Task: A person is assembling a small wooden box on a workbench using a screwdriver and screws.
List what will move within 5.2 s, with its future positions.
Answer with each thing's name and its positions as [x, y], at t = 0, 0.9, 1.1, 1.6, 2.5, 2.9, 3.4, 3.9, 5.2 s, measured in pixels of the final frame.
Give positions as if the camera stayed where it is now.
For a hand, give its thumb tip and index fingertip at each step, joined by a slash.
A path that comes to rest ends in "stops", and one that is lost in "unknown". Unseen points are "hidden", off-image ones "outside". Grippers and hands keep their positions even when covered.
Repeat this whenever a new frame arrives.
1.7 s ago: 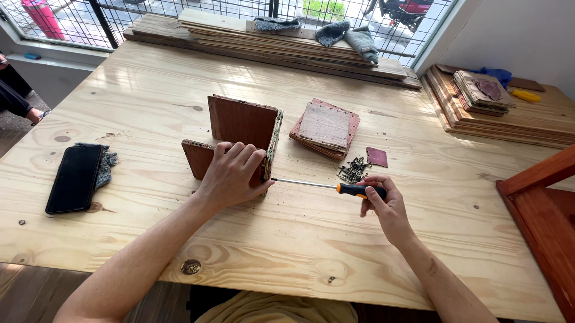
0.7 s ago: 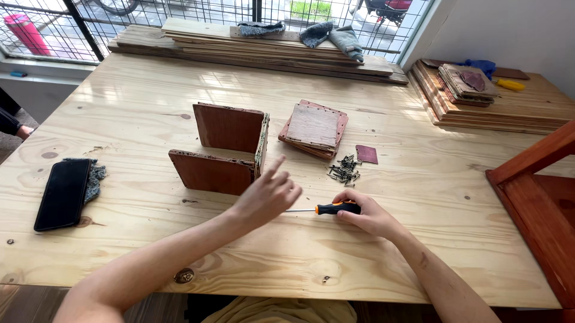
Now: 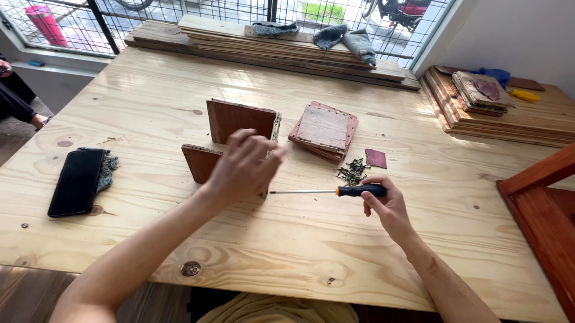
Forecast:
left hand: [279, 159]/[284, 152] [268, 180]/[264, 158] [269, 180]/[263, 160] stops
right hand: [365, 192]/[363, 181] [373, 183]/[364, 186] [370, 184]/[358, 187] [367, 188]/[358, 187] [366, 193]/[364, 180] [364, 194]/[363, 181] [370, 192]/[370, 179] stops

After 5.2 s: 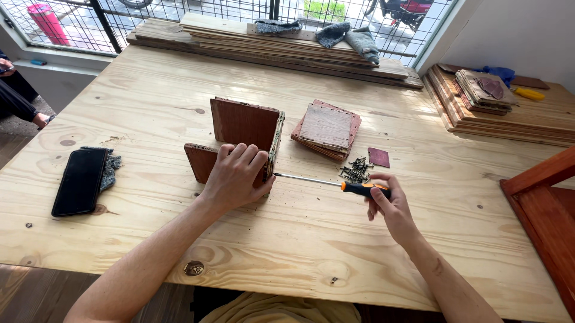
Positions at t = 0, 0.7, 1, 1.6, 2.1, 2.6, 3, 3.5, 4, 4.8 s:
left hand: [272, 178]/[263, 159] [273, 177]/[263, 160] [272, 177]/[262, 160] [272, 176]/[262, 160] [272, 177]/[262, 160] [272, 176]/[262, 160] [273, 176]/[261, 160] [273, 177]/[261, 161] [270, 177]/[262, 155] [271, 174]/[275, 162]

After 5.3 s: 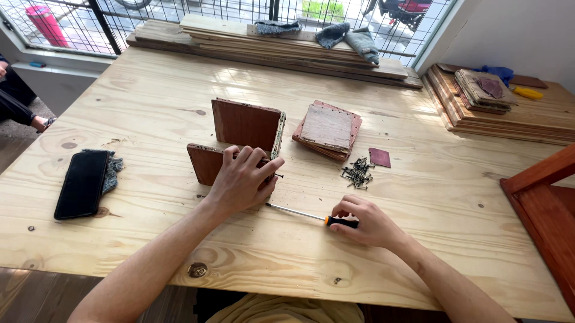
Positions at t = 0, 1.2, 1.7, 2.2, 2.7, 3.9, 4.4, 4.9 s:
reddish-brown wooden panel: [216, 167] [215, 166] [213, 167] [223, 188] [282, 208] [349, 125] [336, 123] [327, 122]
left hand: [275, 176]/[279, 161] [274, 181]/[280, 158] [272, 180]/[273, 152] [263, 183]/[244, 164] [286, 197]/[280, 173] [275, 178]/[271, 165] [275, 179]/[272, 160] [256, 136]/[265, 100]
right hand: [332, 226]/[334, 217] [283, 179]/[287, 177] [346, 179]/[348, 179] [312, 195]/[307, 187] [304, 217]/[304, 222] [373, 137]/[371, 132] [356, 143]/[362, 133] [342, 199]/[335, 187]

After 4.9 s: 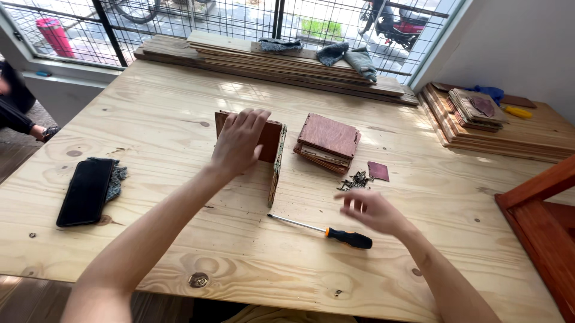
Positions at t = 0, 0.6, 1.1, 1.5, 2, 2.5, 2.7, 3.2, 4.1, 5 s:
black and orange screwdriver: [337, 234] [354, 216] [366, 218] [371, 197] [350, 202] [346, 209] stops
L-shaped joined wooden panels: [267, 144] [261, 159] [253, 169] [260, 171] [263, 177] stops
left hand: [259, 148]/[269, 113] [247, 162]/[247, 162] [255, 160]/[248, 138] [280, 182]/[261, 147] [288, 195]/[269, 166] [287, 192]/[272, 166] [286, 190]/[270, 166] [285, 191]/[271, 166] [285, 191]/[272, 166] [273, 206]/[295, 173]
right hand: [342, 210]/[335, 198] [362, 223]/[354, 214] [377, 220]/[370, 207] [387, 196]/[386, 188] [363, 198]/[363, 196] [360, 196]/[355, 206] [356, 213]/[359, 197] [362, 204]/[363, 191] [359, 213]/[362, 192] [358, 216]/[354, 201]

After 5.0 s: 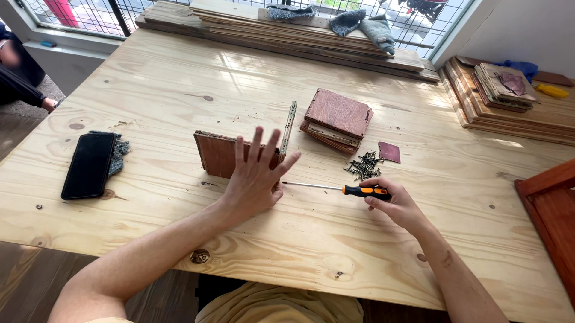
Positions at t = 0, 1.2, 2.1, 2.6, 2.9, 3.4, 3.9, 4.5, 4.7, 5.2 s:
black and orange screwdriver: [354, 190] [351, 197] [352, 201] [350, 204] [351, 207] [352, 207] [349, 211] [351, 209] [352, 207] [354, 202]
L-shaped joined wooden panels: [265, 157] [281, 152] [275, 150] [274, 150] [271, 150] [271, 150] [271, 151] [269, 152] stops
right hand: [366, 199]/[363, 183] [367, 204]/[362, 191] [366, 207]/[362, 196] [366, 208]/[360, 199] [372, 205]/[363, 204] [375, 207]/[366, 205] [372, 207]/[360, 209] [374, 209]/[369, 203] [365, 220]/[374, 200] [368, 210]/[379, 193]

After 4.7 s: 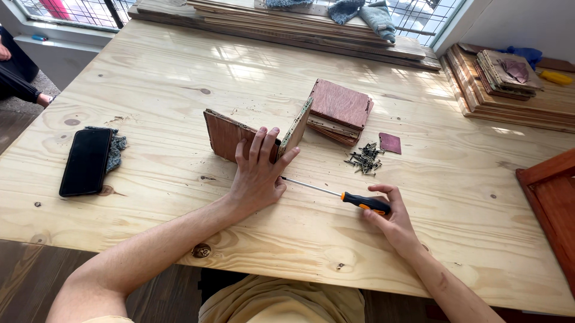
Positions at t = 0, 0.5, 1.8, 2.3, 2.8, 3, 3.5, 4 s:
black and orange screwdriver: [352, 199] [355, 194] [355, 199] [357, 195] [357, 193] [356, 194] [363, 191] [360, 196]
left hand: [276, 182]/[299, 148] [277, 180]/[298, 146] [278, 180]/[295, 148] [279, 178]/[294, 148] [278, 173]/[295, 149] [278, 171]/[288, 154] [280, 174]/[278, 173] [330, 171]/[333, 172]
right hand: [365, 211]/[374, 192] [369, 202]/[379, 184] [373, 197]/[374, 185] [369, 201]/[378, 182] [370, 206]/[379, 182] [377, 196]/[377, 184] [380, 201]/[380, 185] [374, 206]/[372, 190]

